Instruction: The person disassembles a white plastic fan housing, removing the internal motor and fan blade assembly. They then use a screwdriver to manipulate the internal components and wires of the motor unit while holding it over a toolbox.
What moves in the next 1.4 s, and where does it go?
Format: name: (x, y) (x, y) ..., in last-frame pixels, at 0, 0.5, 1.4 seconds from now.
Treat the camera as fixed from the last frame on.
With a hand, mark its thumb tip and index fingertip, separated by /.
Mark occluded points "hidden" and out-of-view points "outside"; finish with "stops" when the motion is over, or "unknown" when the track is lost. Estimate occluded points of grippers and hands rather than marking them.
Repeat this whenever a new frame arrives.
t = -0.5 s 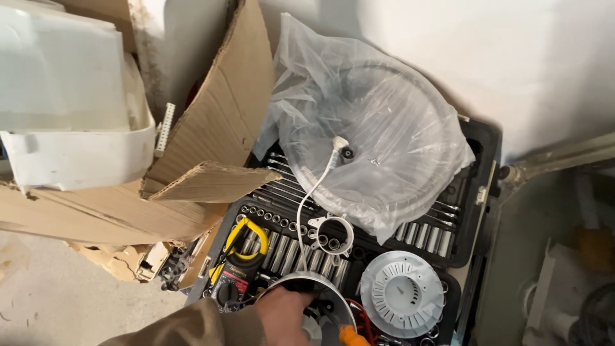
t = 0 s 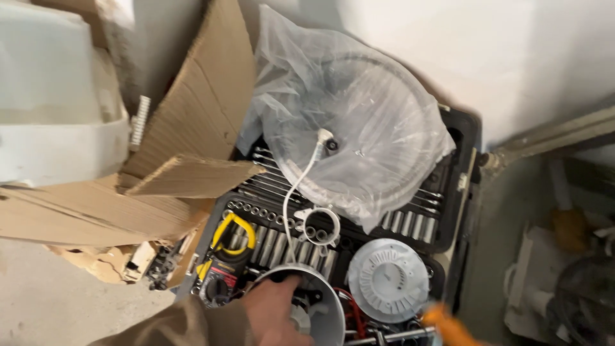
orange-handled screwdriver: hidden outside (431, 232)
left hand: (304, 342)/(305, 285) outside/(307, 303) outside/(300, 307)

